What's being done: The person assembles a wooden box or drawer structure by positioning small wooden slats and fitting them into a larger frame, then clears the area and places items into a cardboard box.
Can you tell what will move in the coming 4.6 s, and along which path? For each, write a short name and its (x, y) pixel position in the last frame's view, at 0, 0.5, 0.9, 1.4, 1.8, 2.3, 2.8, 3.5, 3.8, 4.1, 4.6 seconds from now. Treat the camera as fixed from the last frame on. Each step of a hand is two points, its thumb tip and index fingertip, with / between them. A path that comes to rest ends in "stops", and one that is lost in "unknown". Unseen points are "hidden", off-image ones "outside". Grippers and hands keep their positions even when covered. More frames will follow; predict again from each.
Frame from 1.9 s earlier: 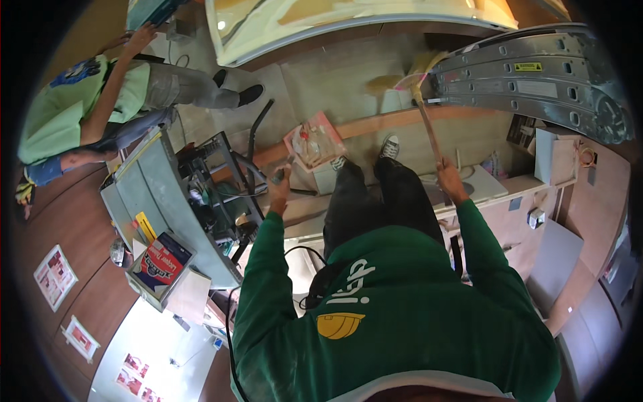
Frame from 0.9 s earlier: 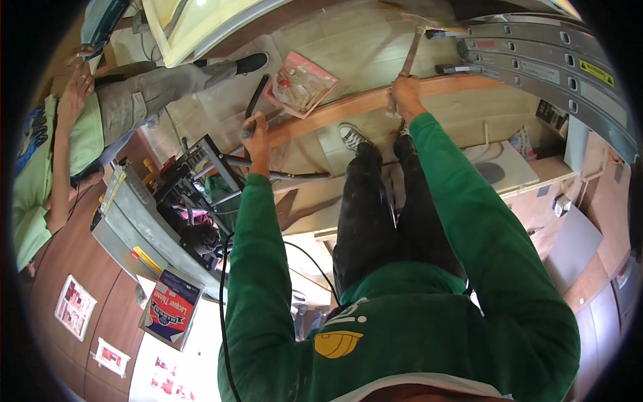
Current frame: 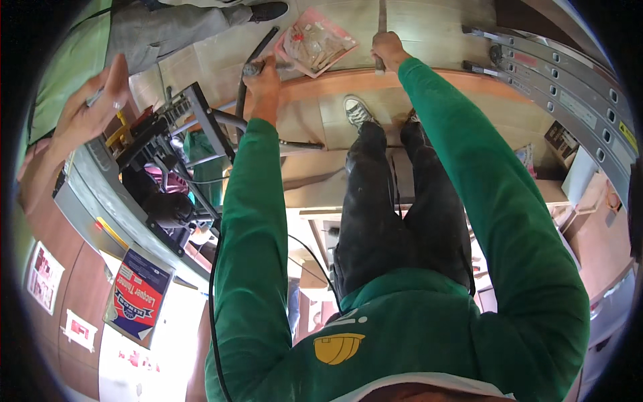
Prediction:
yellow-bristled broom with wooden handle: (383, 15) (386, 21) (387, 39) (370, 66) (379, 80) (392, 80) (422, 97) (452, 202) (448, 191) hidden hidden
pink dustpan with long dark handle: (313, 44) (312, 48) (320, 47) (316, 47) (303, 52) (304, 54) (310, 72) (316, 131) (309, 141) (299, 145) (288, 170)
left hand: (270, 53)/(269, 60) (262, 59)/(261, 65) (257, 67)/(253, 73) (259, 63)/(258, 69) (262, 76)/(262, 79) (257, 91)/(255, 92) (255, 120)/(257, 114) (259, 165)/(258, 163) (261, 177)/(262, 176) (268, 187)/(270, 186) (274, 206)/(280, 202)
right hand: (370, 41)/(370, 46) (385, 67)/(383, 66) (408, 99)/(410, 99) (362, 98)/(359, 106) (381, 144)/(377, 145) (411, 169)/(406, 162) (439, 195)/(436, 183) (446, 245)/(440, 248) (435, 240)/(432, 244) (453, 228)/(451, 233) (457, 175)/(463, 179)

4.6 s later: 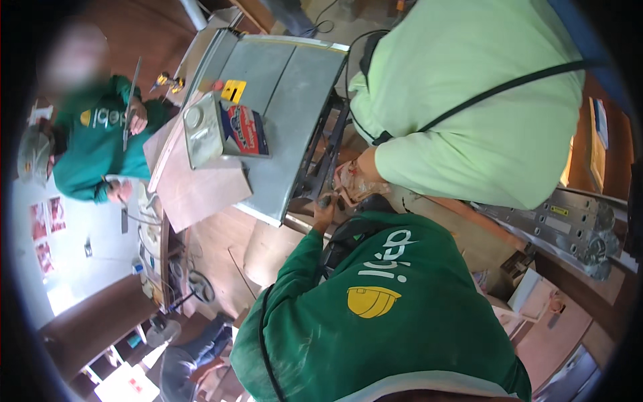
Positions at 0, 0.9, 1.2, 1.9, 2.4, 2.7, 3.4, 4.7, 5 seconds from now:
yellow-bristled broom with wooden handle: hidden hidden hidden hidden (438, 263) (442, 270) (443, 250) (468, 251) (479, 265)
pink dustpan with long dark handle: (357, 183) (362, 180) (367, 178) (377, 146) (407, 148) stops
left hand: (337, 194)/(336, 198) (340, 196)/(337, 198) (342, 191)/(340, 193) (368, 137)/(364, 138) (408, 129)/(404, 130) (405, 128)/(402, 126) outside (512, 201)/(499, 182) (521, 234)/(510, 215)
right hand: (445, 241)/(447, 248) (430, 201)/(435, 207) (433, 200)/(437, 206) (455, 259)/(448, 263) (404, 310)/(395, 311) (402, 314)/(392, 312) (431, 287)/(428, 290) (451, 285)/(450, 285) (468, 292)/(464, 296)

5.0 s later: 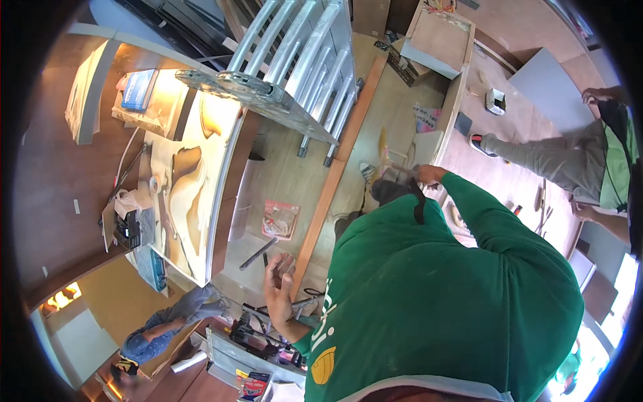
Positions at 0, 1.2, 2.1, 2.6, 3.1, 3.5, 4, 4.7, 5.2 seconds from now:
yellow-bristled broom with wooden handle: (388, 163) (420, 106) (457, 120) (414, 134) (343, 183) (248, 276) (192, 256) hidden hidden
left hand: (287, 275)/(279, 256) (329, 256)/(319, 249) (354, 175)/(344, 167) (351, 234)/(339, 238) (414, 248)/(415, 247) (424, 235)/(423, 231) (426, 225)/(424, 219) (433, 156)/(433, 148) (427, 200)/(434, 187)
right hand: (421, 182)/(425, 186) (455, 110)/(451, 112) (497, 185)/(494, 187) (455, 139)/(456, 135) (360, 137)/(354, 137) (302, 184)/(294, 181) (207, 206)/(207, 202) (267, 227)/(259, 230) (366, 172)/(356, 178)

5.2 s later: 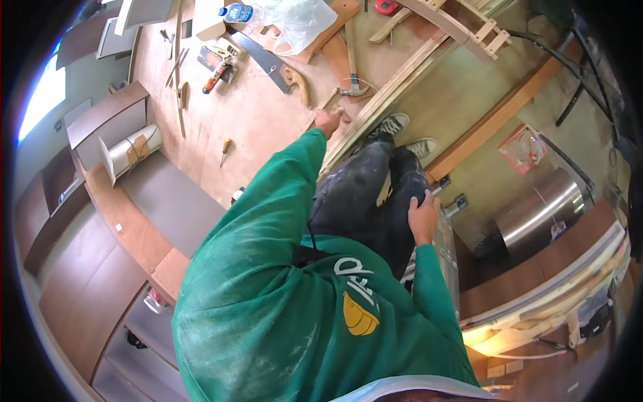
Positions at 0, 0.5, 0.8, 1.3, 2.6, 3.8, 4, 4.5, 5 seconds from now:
thin pale plywood slat: (329, 102) (321, 104) (297, 115) (373, 73) (320, 134) (313, 128) stops
short brown board with holes: (333, 25) (333, 25) (333, 25) (333, 25) (322, 20) (282, 50) (279, 53) (224, 43) (353, 98)
long orange-brown board: (344, 65) (344, 65) (344, 65) (344, 65) (344, 65) (328, 35) (335, 41) (378, 77) (373, 92)
left hand: (343, 109)/(329, 118) (326, 111)/(316, 103) (310, 111)/(304, 103) (347, 94)/(369, 77) (344, 22)/outside (300, 45)/(293, 25) (291, 41)/(292, 32) (221, 28)/(226, 12) (359, 60)/(393, 71)
right hand: (415, 198)/(429, 190) (401, 185)/(416, 178) (405, 151)/(417, 146) (405, 147)/(423, 143) (304, 146)/(324, 135) (348, 64)/(363, 54) (346, 75)/(364, 60) (380, 112)/(400, 101) (356, 137)/(393, 139)

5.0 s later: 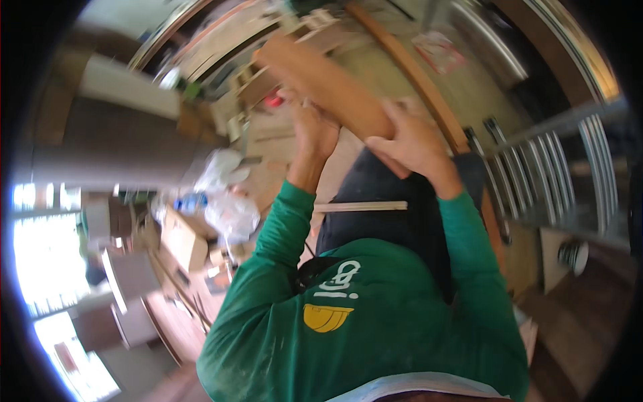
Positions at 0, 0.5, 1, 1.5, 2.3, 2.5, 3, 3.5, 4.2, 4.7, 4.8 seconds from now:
short brown board with holes: (327, 106) (465, 87) (443, 99) (437, 103) hidden hidden hidden hidden hidden hidden hidden
long orange-brown board: (332, 92) (459, 80) (440, 96) (436, 101) (426, 102) stops
small white block: (231, 131) (231, 131) (231, 131) (231, 131) (231, 131) (231, 131) (231, 131) (251, 123) (276, 199) (299, 194) (299, 194)
left hand: (294, 88)/(321, 75) (436, 105)/(423, 98) (431, 150)/(424, 141) (431, 147)/(424, 139) (445, 117)/(445, 108) (373, 89)/(367, 83) (242, 140)/(235, 135) (253, 128)/(243, 133) (279, 209)/(275, 198) (258, 173)/(253, 163) (253, 181)/(244, 172)
right hand: (377, 139)/(391, 100) (467, 120)/(479, 113) (446, 120)/(458, 114) (446, 132)/(458, 120) (444, 113)/(457, 97) (454, 131)/(470, 111) (453, 134)/(465, 114) (461, 134)/(474, 119) (450, 130)/(460, 113) (458, 131)/(469, 119) (459, 133)/(469, 120)

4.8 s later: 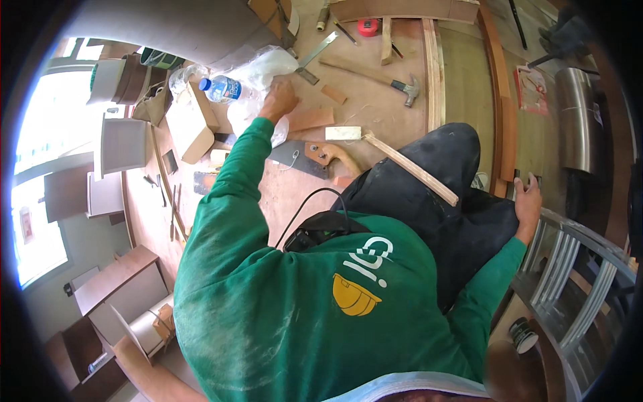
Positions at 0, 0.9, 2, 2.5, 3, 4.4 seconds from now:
grey rectangular block: hidden hidden hidden (292, 69) (308, 80) (504, 220)
white plastic bag: (259, 92) (256, 93) (260, 76) (260, 76) (260, 76) hidden
left hand: (298, 94)/(294, 80) (272, 115)/(267, 112) (291, 70)/(281, 64) (302, 78)/(285, 80) (308, 76)/(310, 67) (390, 49)/(405, 72)
right hand: (520, 180)/(532, 175) (517, 173)/(529, 168) (506, 164)/(517, 157) (506, 164)/(517, 158) (515, 151)/(520, 143) (519, 209)/(506, 208)

